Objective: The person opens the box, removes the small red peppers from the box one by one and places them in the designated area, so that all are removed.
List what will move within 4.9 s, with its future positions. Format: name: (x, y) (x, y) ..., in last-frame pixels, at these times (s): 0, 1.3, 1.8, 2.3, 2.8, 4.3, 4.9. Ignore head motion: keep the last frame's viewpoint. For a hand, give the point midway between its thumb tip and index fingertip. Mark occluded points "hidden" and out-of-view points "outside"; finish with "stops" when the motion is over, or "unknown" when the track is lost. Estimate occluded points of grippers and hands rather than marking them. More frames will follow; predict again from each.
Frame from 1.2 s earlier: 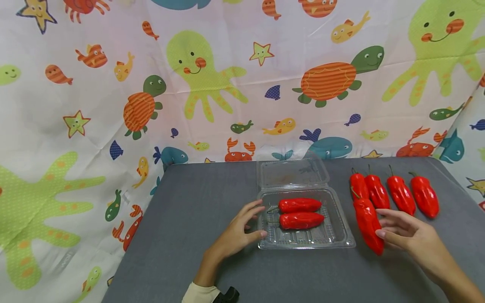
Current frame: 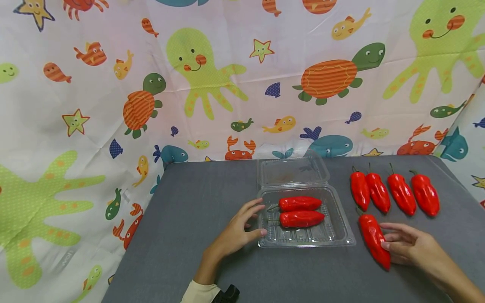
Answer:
right hand: (379, 231) (381, 220) (368, 212) (346, 206) (327, 205) (301, 212) (300, 215)

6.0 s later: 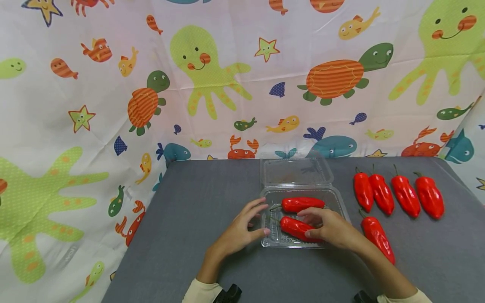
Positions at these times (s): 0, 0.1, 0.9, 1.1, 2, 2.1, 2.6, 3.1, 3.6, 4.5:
red pepper: (300, 230) (300, 230) (301, 224) (302, 218) (329, 207) (335, 207) (358, 211) (379, 218) (393, 225) (403, 239)
right hand: (302, 225) (302, 225) (303, 220) (305, 214) (331, 199) (338, 198) (360, 203) (381, 209) (395, 215) (404, 231)

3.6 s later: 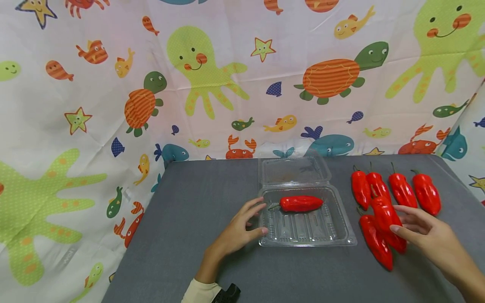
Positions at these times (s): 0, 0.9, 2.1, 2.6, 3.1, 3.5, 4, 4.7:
red pepper: (388, 223) (398, 236) (399, 242) stops
right hand: (392, 213) (401, 229) (403, 232) (400, 222) (389, 213) (371, 205) (348, 198) (320, 198)

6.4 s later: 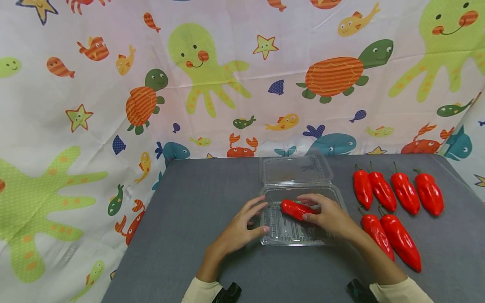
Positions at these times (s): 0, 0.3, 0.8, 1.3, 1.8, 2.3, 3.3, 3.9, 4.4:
red pepper: (301, 212) (302, 217) (301, 220) (302, 220) (305, 217) (312, 210) (347, 206) (376, 210) (403, 219)
right hand: (301, 207) (300, 210) (299, 213) (300, 212) (305, 206) (313, 200) (350, 197) (380, 203) (408, 210)

